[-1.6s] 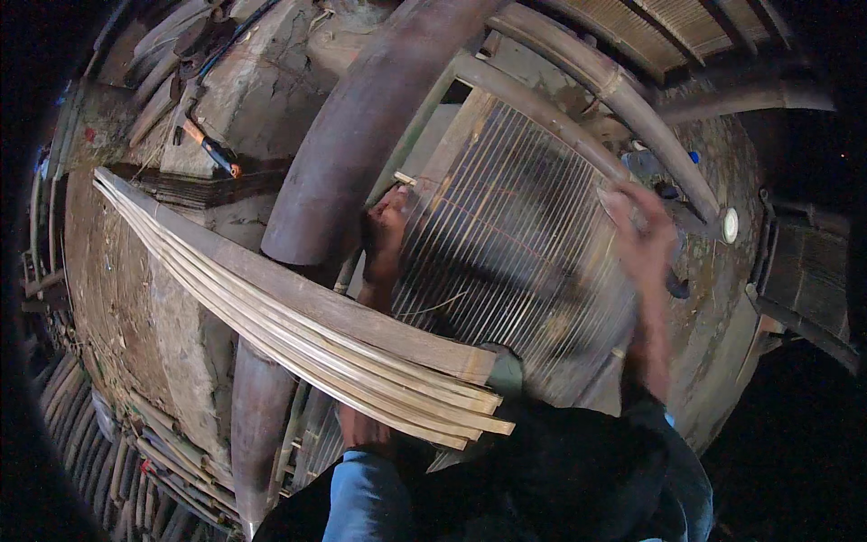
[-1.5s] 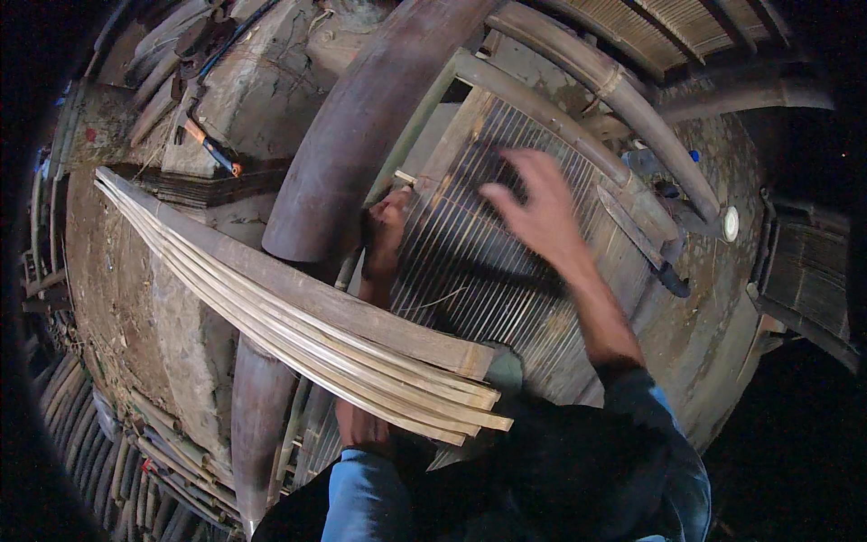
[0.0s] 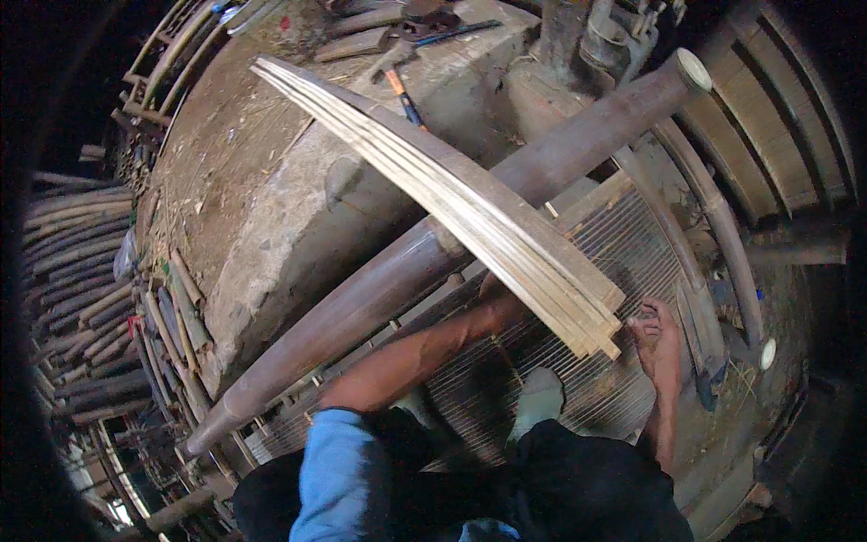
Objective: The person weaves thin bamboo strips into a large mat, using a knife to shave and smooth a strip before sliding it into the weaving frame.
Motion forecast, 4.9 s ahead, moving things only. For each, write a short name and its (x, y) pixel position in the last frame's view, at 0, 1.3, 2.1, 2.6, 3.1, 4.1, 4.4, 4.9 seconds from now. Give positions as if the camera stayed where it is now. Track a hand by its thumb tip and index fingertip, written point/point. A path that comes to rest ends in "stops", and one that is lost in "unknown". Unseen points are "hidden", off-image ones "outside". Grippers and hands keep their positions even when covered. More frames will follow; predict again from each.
thin bamboo strip: hidden (317, 267) (294, 422) (366, 420) (345, 409) (359, 382) stops
left hand: (529, 311)/(530, 308) (280, 238)/(286, 227) (256, 422)/(262, 419) (360, 424)/(369, 415) (307, 417)/(321, 413) (292, 414)/(306, 408) (296, 409)/(310, 404) (302, 408)/(315, 403)
right hand: (637, 319)/(650, 298) (529, 335)/(531, 323) (417, 399)/(418, 389) (438, 399)/(439, 385) (482, 342)/(481, 330) (473, 335)/(484, 319) (497, 314)/(517, 305) (485, 315)/(513, 299)

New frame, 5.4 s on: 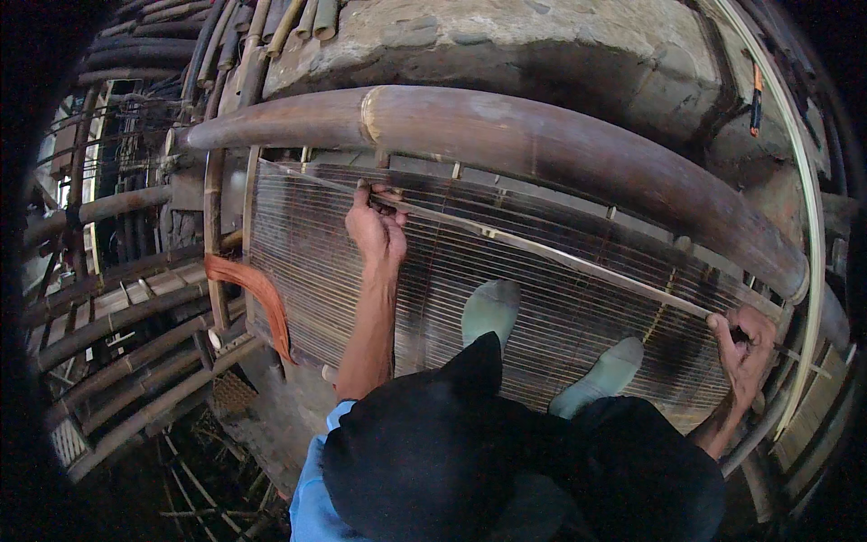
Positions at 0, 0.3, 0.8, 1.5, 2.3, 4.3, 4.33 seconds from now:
thin bamboo strip: (549, 253) (538, 262) (541, 256) (598, 237) (634, 245) hidden hidden
left hand: (356, 183)/(377, 185) (339, 186)/(358, 189) (339, 178)/(359, 181) (343, 160)/(350, 163) (472, 204)/(479, 194) (481, 190)/(478, 180) (474, 188)/(471, 179)
right hand: (716, 314)/(734, 326) (715, 326)/(733, 336) (724, 342)/(742, 340) (686, 300)/(693, 299) (744, 298)/(762, 297) (713, 290)/(720, 275) (713, 287)/(720, 273)

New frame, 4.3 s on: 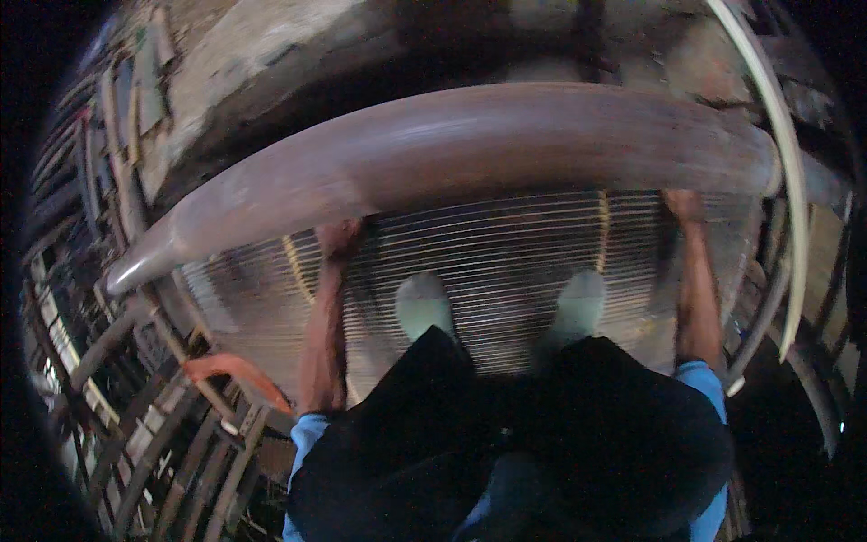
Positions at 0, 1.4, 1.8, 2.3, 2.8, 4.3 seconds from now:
thin bamboo strip: hidden hidden hidden (498, 180) (640, 333) (765, 521)
left hand: (349, 199)/(342, 191) (249, 240)/(238, 232) (246, 235)/(230, 226) (256, 256)/(250, 249) (314, 298)/(302, 282) (741, 501)/(763, 482)
right hand: (658, 175)/(660, 156) (703, 176)/(706, 172) (670, 163)/(671, 158) (672, 185)/(682, 173) (752, 332)/(755, 328) (749, 527)/(754, 513)

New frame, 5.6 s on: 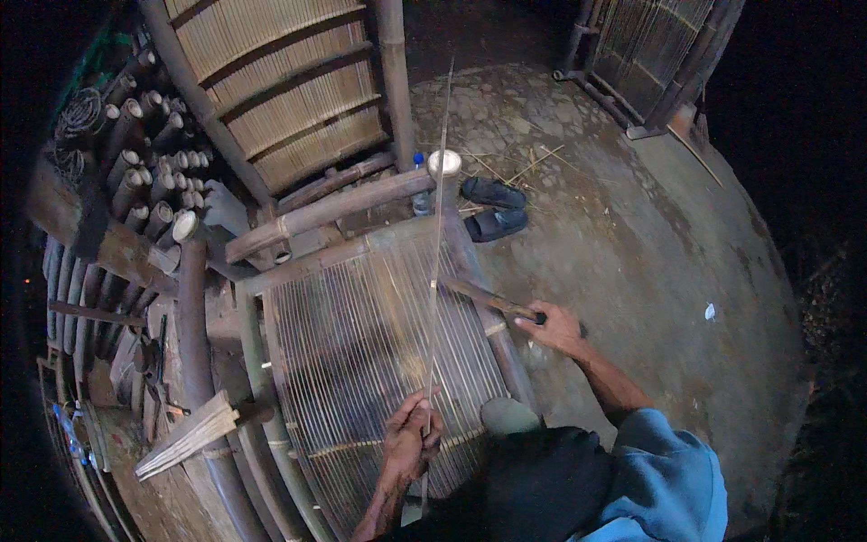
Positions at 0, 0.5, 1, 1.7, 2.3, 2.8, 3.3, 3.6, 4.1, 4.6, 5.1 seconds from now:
thin bamboo strip: (435, 278) (446, 288) (428, 261) (449, 275) (450, 307) (442, 315) (440, 323) (442, 325) (441, 309) (437, 302) (442, 291)
large knife with black handle: (499, 304) (503, 275) (476, 256) (444, 401) (450, 283) (440, 295) (434, 319) (441, 325) (450, 313) (447, 251) (441, 400)
left hand: (427, 402)/(436, 388) (451, 393)/(459, 373) (408, 401)/(418, 389) (456, 406)/(460, 392) (465, 455)/(465, 438) (461, 467)/(462, 450) (463, 472)/(463, 456) (468, 477)/(463, 461) (466, 495)/(462, 472) (471, 481)/(471, 469) (466, 429)/(469, 433)
right hand: (525, 326)/(532, 312) (520, 305)/(532, 300) (495, 291)/(512, 296) (485, 389)/(497, 372) (476, 322)/(490, 327) (475, 329)/(491, 329) (474, 333)/(483, 332) (474, 343)/(480, 336) (476, 337)/(494, 344) (465, 264)/(479, 298) (486, 406)/(500, 390)

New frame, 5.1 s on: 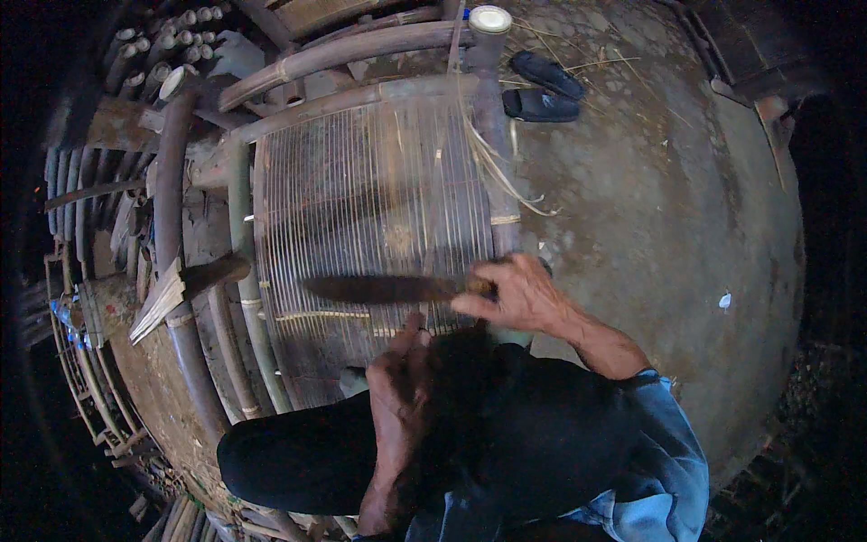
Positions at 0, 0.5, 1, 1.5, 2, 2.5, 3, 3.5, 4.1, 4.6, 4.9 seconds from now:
thin bamboo strip: (438, 160) (439, 163) (433, 183) (453, 196) (431, 194) (408, 208) (411, 213) (414, 217) (432, 220) (464, 116) (508, 6)
large knife with black handle: (413, 289) (427, 234) (409, 267) (471, 89) (404, 295) (401, 194) (428, 199) (400, 254) (442, 157) (481, 103) outside
left hand: (422, 340)/(428, 342) (419, 354)/(415, 333) (412, 377)/(409, 358) (417, 423)/(415, 399) (409, 393)/(422, 374) (399, 423)/(409, 404) (399, 411)/(400, 388) (403, 415)/(400, 393) (403, 437)/(404, 415) (421, 375)/(413, 347) (322, 379)/(298, 336)
right hand: (458, 313)/(483, 296) (461, 278)/(474, 262) (449, 267)/(472, 261) (482, 136)/(504, 152) (451, 285)/(469, 278) (446, 207)/(473, 211) (458, 222)/(481, 239) (445, 256)/(469, 259) (464, 171)/(477, 180) (457, 109)/(430, 118) (502, 3)/outside

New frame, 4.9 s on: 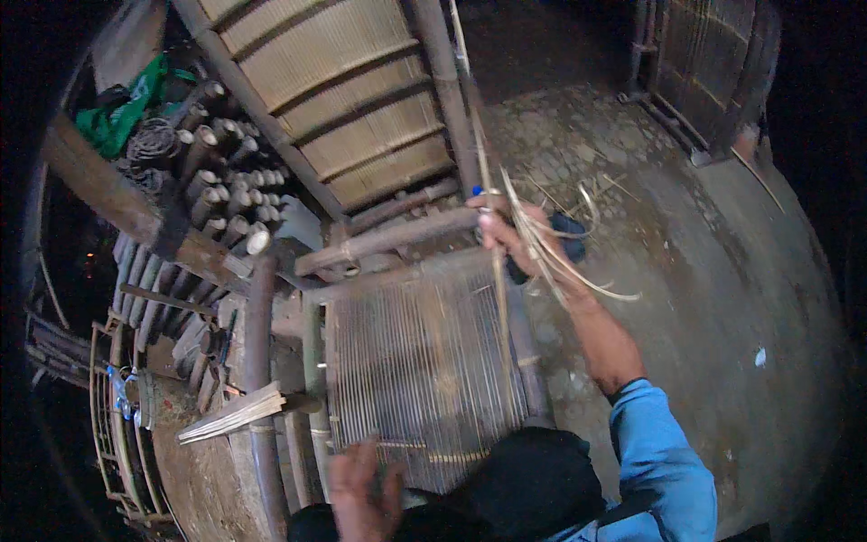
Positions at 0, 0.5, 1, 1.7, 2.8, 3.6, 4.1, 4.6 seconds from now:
thin bamboo strip: (490, 217) (522, 161) (488, 103) (345, 272) (472, 312) (470, 326) stops
large knife with black handle: (494, 169) (475, 202) (496, 231) (617, 212) (473, 287) (465, 370) (451, 433) (450, 421)
left hand: (393, 467)/(380, 435) (137, 284)/(79, 235) unknown
right hand: (485, 218)/(476, 209) (520, 238)/(515, 212) (558, 227)/(549, 203) (642, 225)/(637, 196) (489, 325)/(496, 330) (485, 384)/(511, 379) (478, 440)/(499, 417) (481, 424)/(503, 409)

